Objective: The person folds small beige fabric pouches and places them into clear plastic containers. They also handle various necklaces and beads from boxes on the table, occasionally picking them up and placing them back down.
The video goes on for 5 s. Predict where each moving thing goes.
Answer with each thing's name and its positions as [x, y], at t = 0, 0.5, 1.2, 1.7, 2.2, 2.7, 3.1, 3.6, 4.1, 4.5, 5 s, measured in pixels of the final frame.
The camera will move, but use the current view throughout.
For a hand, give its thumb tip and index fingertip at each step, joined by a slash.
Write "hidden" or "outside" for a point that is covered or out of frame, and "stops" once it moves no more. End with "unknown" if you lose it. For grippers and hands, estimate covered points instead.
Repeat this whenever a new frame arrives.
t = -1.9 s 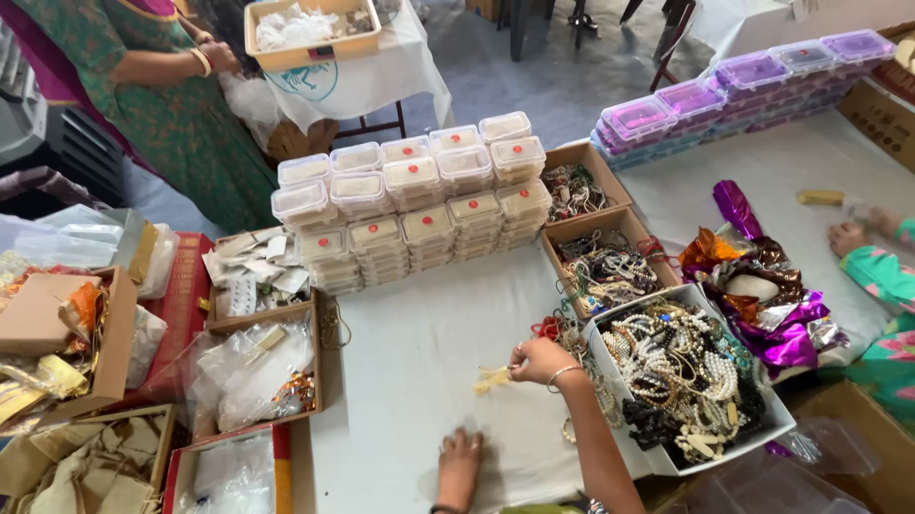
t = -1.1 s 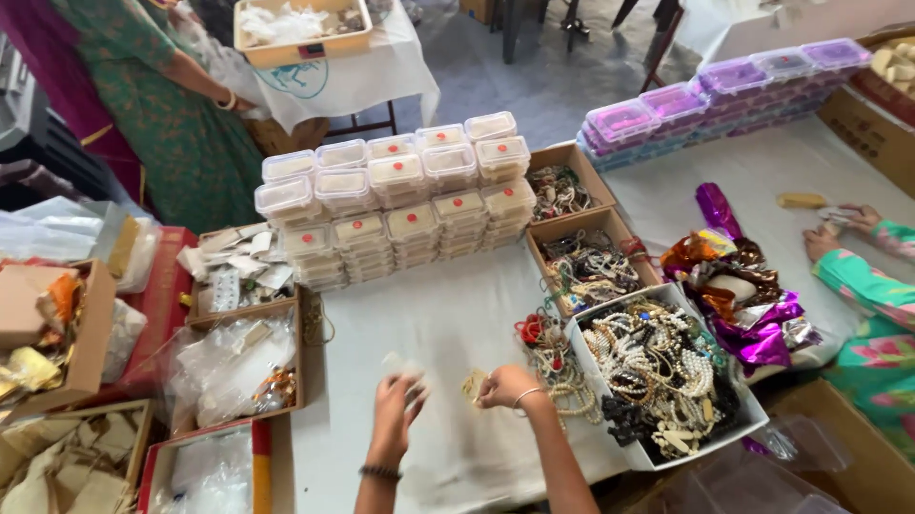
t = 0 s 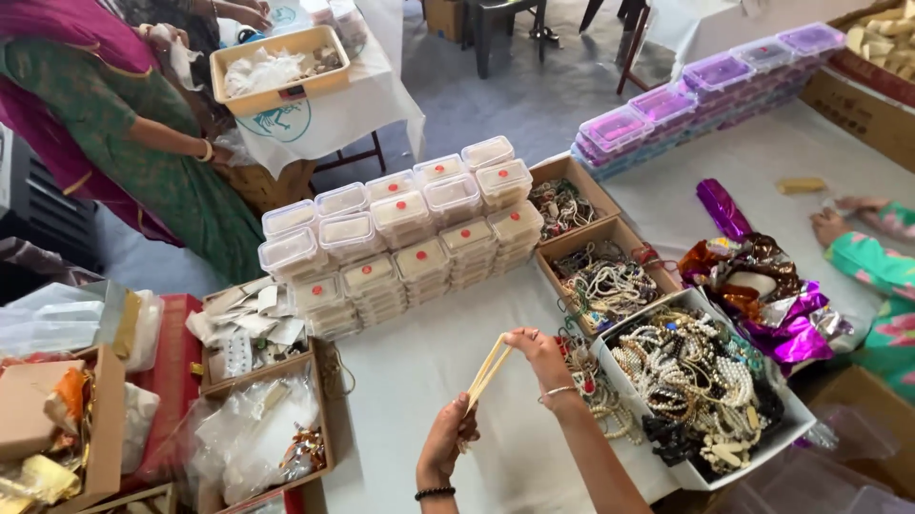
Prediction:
pale gold bead necklace: [488, 373] [478, 397] [483, 451] [472, 454] [473, 469] [459, 431] [459, 415] [484, 415] [490, 383] [503, 385] [513, 391]
left hand: [463, 392]/[472, 413] [459, 396]/[492, 391] [444, 401]/[445, 419] [412, 408]/[418, 426] [426, 416]/[434, 424] [406, 410]/[443, 392] [419, 390]/[443, 381] [451, 376]/[485, 396] [459, 398]/[469, 422] [460, 436]/[474, 437] [459, 444]/[475, 442]
right hand: [509, 336]/[507, 337] [484, 421]/[484, 415] [504, 481]/[512, 479] [509, 477]/[509, 489] [505, 509]/[502, 506] [490, 441]/[477, 435] [482, 388]/[479, 371] [476, 399]/[486, 415] [518, 360]/[525, 378] [550, 331]/[540, 349] [567, 332]/[557, 348]

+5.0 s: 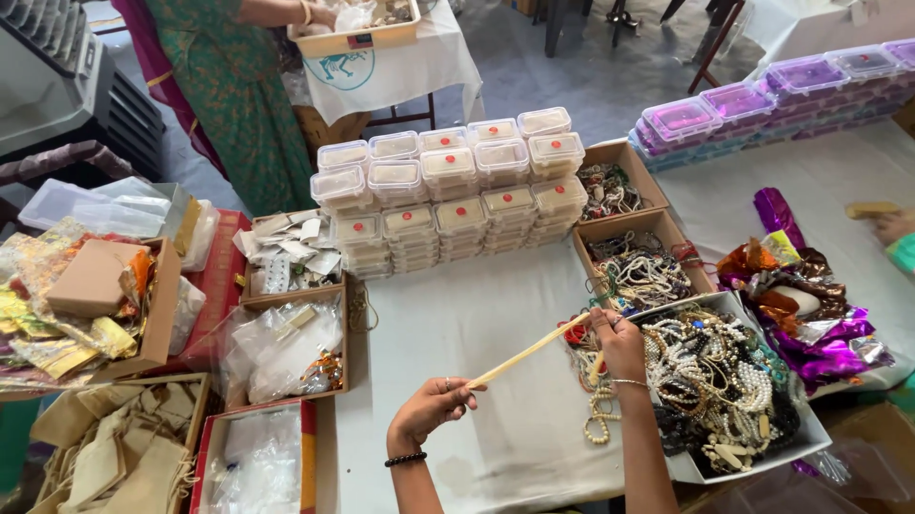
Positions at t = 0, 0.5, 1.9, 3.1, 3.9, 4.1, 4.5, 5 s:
pale gold bead necklace: [529, 351] [521, 353] [491, 340] [495, 358] [491, 369] [487, 387] [483, 373] [478, 384]
left hand: [469, 387]/[483, 389] [482, 390]/[493, 398] [430, 336]/[436, 329] [503, 346]/[510, 354] [473, 361]/[511, 357] [473, 347]/[483, 351] [458, 351]/[500, 347] [467, 355]/[463, 364]
right hand: [594, 308]/[580, 322] [577, 321]/[573, 332] [536, 343]/[536, 344] [501, 348]/[498, 356] [493, 367]/[495, 363] [500, 402]/[502, 393] [494, 386]/[492, 382] [491, 396]/[488, 389]

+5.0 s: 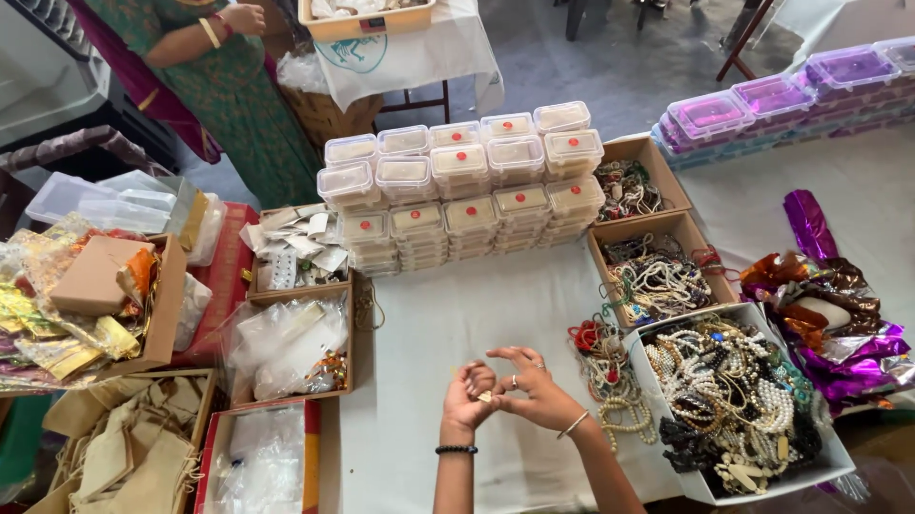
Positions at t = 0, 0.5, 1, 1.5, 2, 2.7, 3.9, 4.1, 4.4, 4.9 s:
pale gold bead necklace: [483, 393] [477, 386] [483, 398] [466, 392] [474, 389] [484, 429] [486, 370] [485, 366] [499, 367] [518, 369]
left hand: [474, 360]/[470, 370] [471, 358]/[464, 370] [452, 350]/[451, 369] [426, 355]/[439, 370] [455, 362]/[466, 371] [493, 363]/[481, 391] [482, 347]/[484, 359] [481, 340]/[490, 346] [489, 342]/[509, 335] [442, 383]/[432, 377]
right hand: [496, 408]/[493, 401] [513, 405]/[467, 390] [498, 418]/[503, 411] [487, 402]/[483, 398] [465, 402]/[470, 380] [501, 405]/[484, 353] [494, 388]/[493, 369] [490, 381]/[490, 354] [505, 372]/[491, 351] [531, 356]/[510, 340]

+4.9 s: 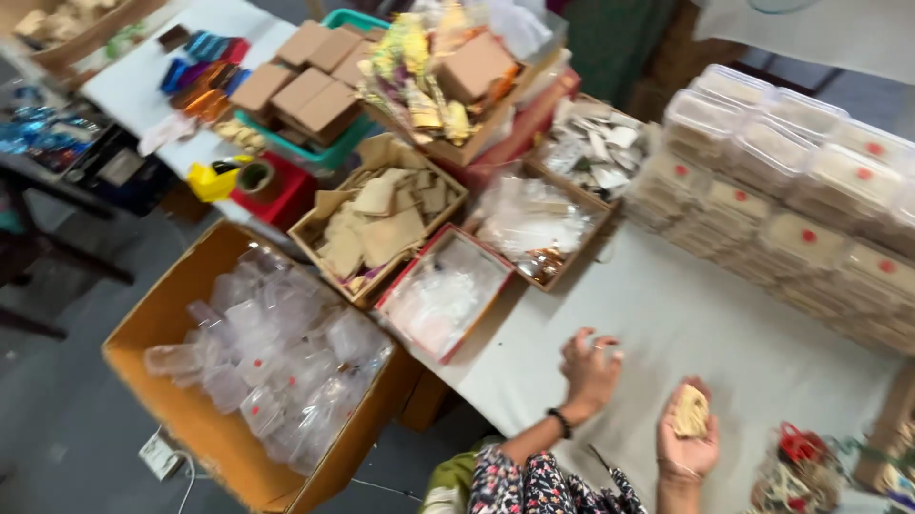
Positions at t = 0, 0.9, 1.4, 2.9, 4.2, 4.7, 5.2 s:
pale gold bead necklace: [691, 411] [677, 436] [607, 346] hidden hidden hidden hidden
beige fabric pouch: hidden [409, 230] [587, 316] [660, 377] [642, 407] [639, 405] [632, 415]
left hand: [620, 358]/[614, 345] [410, 222]/[406, 227] [585, 318]/[585, 311] [649, 353]/[647, 348] [619, 375]/[618, 385] [622, 365]/[621, 367] [639, 374]/[641, 372]
right hand: [716, 414]/[709, 383] [701, 436]/[688, 405] [622, 328]/[593, 314] [675, 401]/[681, 397] [676, 395]/[664, 401] [664, 402]/[663, 395] [649, 384]/[648, 383]

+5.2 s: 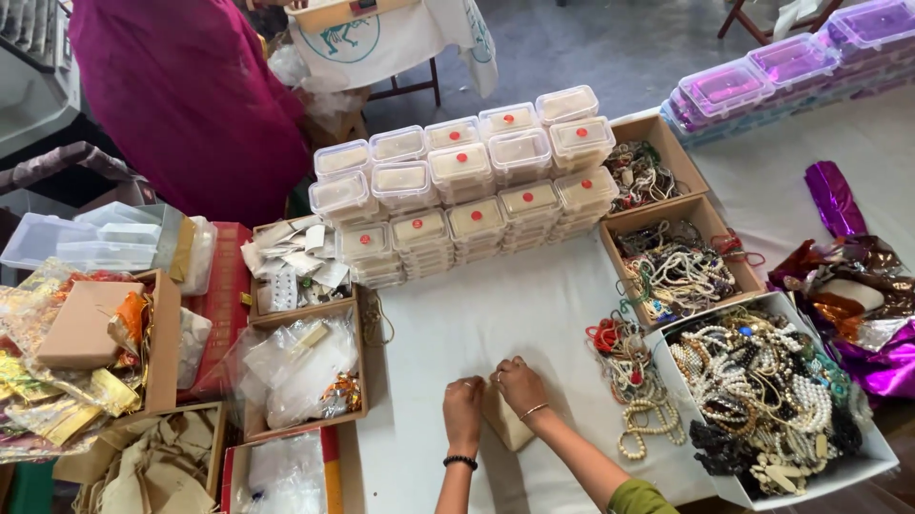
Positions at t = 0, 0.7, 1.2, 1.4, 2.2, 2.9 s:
left hand: [479, 386]/[480, 381] [485, 388]/[489, 385] [482, 378]/[474, 367] [485, 377]/[478, 371] [496, 404]/[490, 391] [503, 414]/[498, 406]
right hand: [494, 380]/[493, 379] [495, 377]/[490, 378] [492, 370]/[489, 366] [494, 373]/[492, 369] [511, 397]/[500, 384] [523, 405]/[512, 405]

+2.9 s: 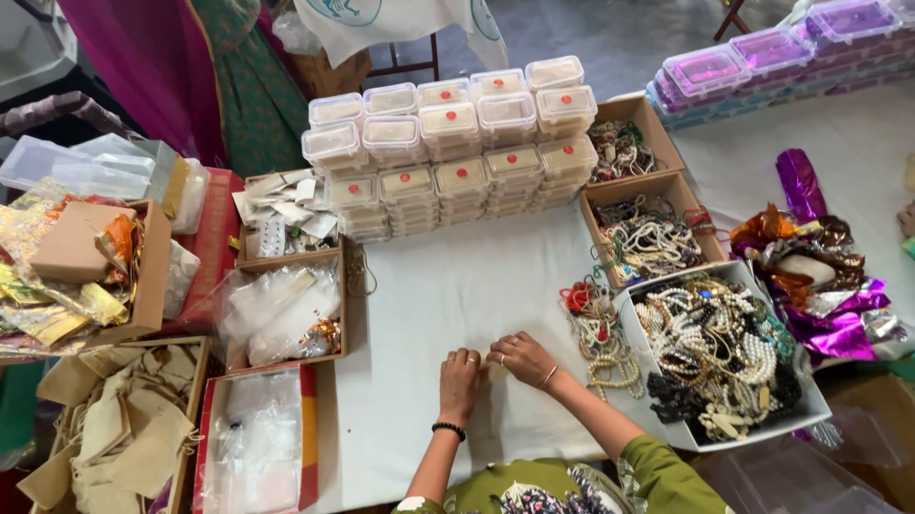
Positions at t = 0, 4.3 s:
beige fabric pouch: [486, 367] [534, 368]
right hand: [501, 358]/[491, 357] [532, 376]/[543, 370]

